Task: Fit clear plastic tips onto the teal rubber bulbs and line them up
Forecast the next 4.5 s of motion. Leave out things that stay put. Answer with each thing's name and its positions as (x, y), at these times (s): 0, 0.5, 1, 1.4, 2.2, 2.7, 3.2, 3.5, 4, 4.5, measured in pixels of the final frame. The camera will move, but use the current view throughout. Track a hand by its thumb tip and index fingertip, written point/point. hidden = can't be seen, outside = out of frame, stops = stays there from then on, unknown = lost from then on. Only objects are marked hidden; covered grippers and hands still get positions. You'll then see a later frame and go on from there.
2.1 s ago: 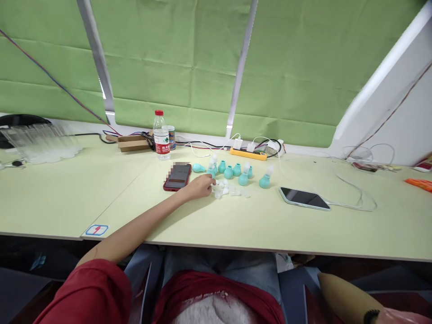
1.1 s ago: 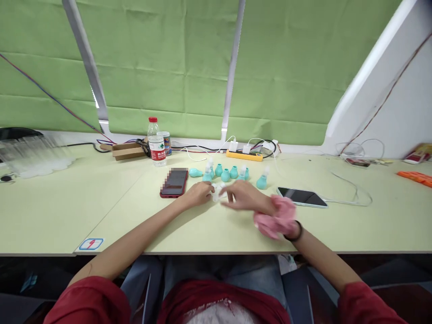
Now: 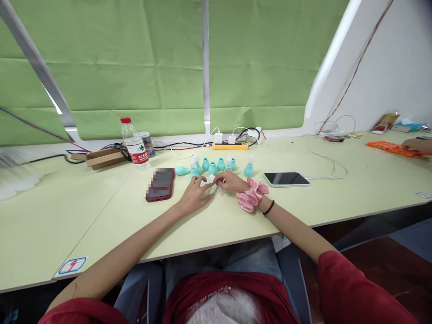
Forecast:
left hand: (210, 195)/(214, 185) (210, 193)/(213, 188) (206, 194)/(211, 189) (209, 194)/(212, 190) (212, 196)/(216, 191) (212, 196)/(211, 196) (211, 194)/(212, 194) stops
right hand: (221, 183)/(213, 186) (220, 188)/(212, 188) (218, 186)/(212, 186) (219, 188)/(214, 189) (231, 199)/(227, 192) (216, 192)/(216, 192) (220, 196)/(213, 191) (223, 196)/(213, 190) (219, 198)/(213, 194) (217, 198)/(214, 197)

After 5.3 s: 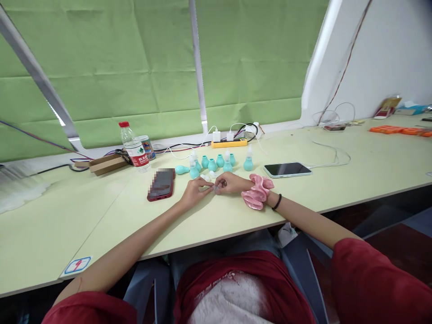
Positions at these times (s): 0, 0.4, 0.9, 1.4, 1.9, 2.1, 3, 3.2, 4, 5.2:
teal rubber bulb: (212, 166) (212, 166) (212, 166) (212, 166) (212, 166) (212, 166) (212, 166) (212, 166) (212, 166) (216, 180)
clear plastic tip: (215, 188) (214, 188) (213, 188) (211, 189) (209, 184) (209, 185) (209, 187) (209, 186) (208, 187) (198, 180)
left hand: (212, 189)/(214, 185) (213, 189)/(216, 185) (212, 190)/(216, 186) (212, 192)/(215, 187) (213, 187)/(212, 180) (214, 188)/(213, 183) (215, 189)/(213, 185) (215, 188)/(214, 185) (215, 189)/(213, 181) (205, 178)/(202, 173)
right hand: (217, 193)/(215, 190) (217, 192)/(216, 192) (216, 192)/(216, 191) (216, 192)/(215, 191) (215, 187)/(213, 183) (215, 187)/(212, 183) (216, 188)/(211, 185) (216, 188)/(212, 184) (225, 165)/(222, 159) (214, 183)/(211, 179)

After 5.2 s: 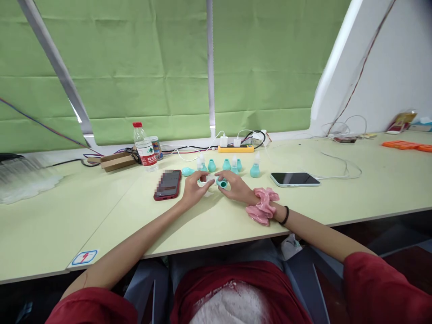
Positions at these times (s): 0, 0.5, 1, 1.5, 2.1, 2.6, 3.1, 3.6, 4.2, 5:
teal rubber bulb: (223, 184) (227, 187) (227, 188) (229, 190) (233, 193) (230, 183) (229, 184) (228, 186) (227, 189) (226, 192)
clear plastic tip: (206, 183) (218, 183) (219, 184) (221, 188) (222, 188) (222, 181) (222, 182) (219, 182) stops
left hand: (213, 181)/(210, 177) (215, 184)/(215, 182) (219, 186)/(218, 183) (220, 191)/(221, 187) (222, 192)/(224, 187) (214, 190)/(216, 183) (212, 187)/(217, 183) (213, 179)/(214, 176) (215, 181)/(214, 178) (215, 181)/(215, 182)
right hand: (221, 187)/(219, 183) (223, 188)/(225, 189) (225, 190)/(227, 189) (227, 194)/(230, 196) (230, 200)/(236, 201) (222, 188)/(226, 188) (220, 186)/(225, 189) (219, 189)/(222, 188) (219, 190)/(221, 186) (218, 192)/(218, 192)

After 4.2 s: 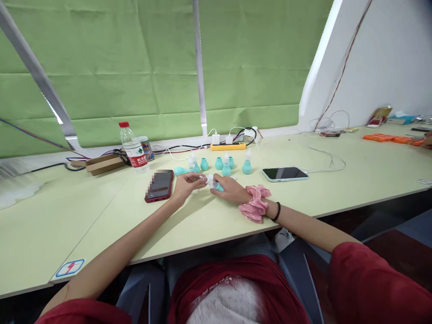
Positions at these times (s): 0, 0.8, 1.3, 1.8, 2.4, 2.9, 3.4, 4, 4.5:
teal rubber bulb: (219, 187) (218, 190) (225, 198) (229, 175) (237, 166) (237, 172) stops
clear plastic tip: (211, 182) (210, 184) (212, 185) (228, 163) (235, 157) (239, 158) stops
left hand: (207, 180)/(206, 177) (206, 181)/(206, 181) (207, 179)/(210, 185) (204, 181)/(204, 181) (200, 192)/(202, 185) (198, 189)/(202, 186) (207, 192)/(211, 180) (202, 189)/(206, 183) (202, 189)/(205, 184)
right hand: (212, 189)/(214, 185) (210, 191)/(210, 191) (212, 193)/(210, 193) (226, 168)/(225, 168) (232, 163)/(235, 163) (234, 162)/(239, 149) (232, 162)/(234, 147) (214, 188)/(207, 182) (219, 188)/(211, 184)

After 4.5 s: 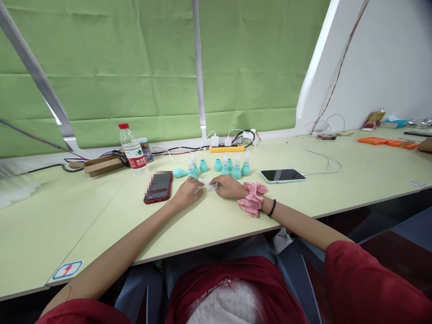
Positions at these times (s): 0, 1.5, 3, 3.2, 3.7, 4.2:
left hand: (201, 190)/(204, 186) (200, 186)/(205, 183) (204, 189)/(207, 189) (207, 189)/(209, 187) (206, 190)/(209, 190) (206, 192)/(212, 191)

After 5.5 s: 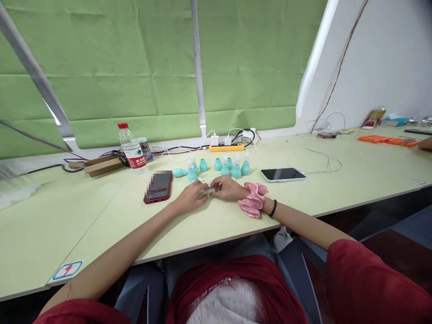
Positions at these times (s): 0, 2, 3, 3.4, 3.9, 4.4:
teal rubber bulb: (203, 166) (204, 156) (217, 184) (215, 188) (217, 188) (215, 183)
clear plastic tip: (209, 191) (196, 186) (205, 184) (205, 186) (207, 187) (205, 180)
left hand: (205, 195)/(210, 192) (202, 187)/(198, 185) (204, 184)/(207, 182) (206, 188)/(209, 186) (210, 192)/(211, 186) (205, 183)/(207, 179)
right hand: (212, 194)/(211, 191) (205, 156)/(204, 152) (215, 188)/(214, 187) (216, 189)/(214, 186) (216, 191)/(217, 193) (208, 189)/(215, 190)

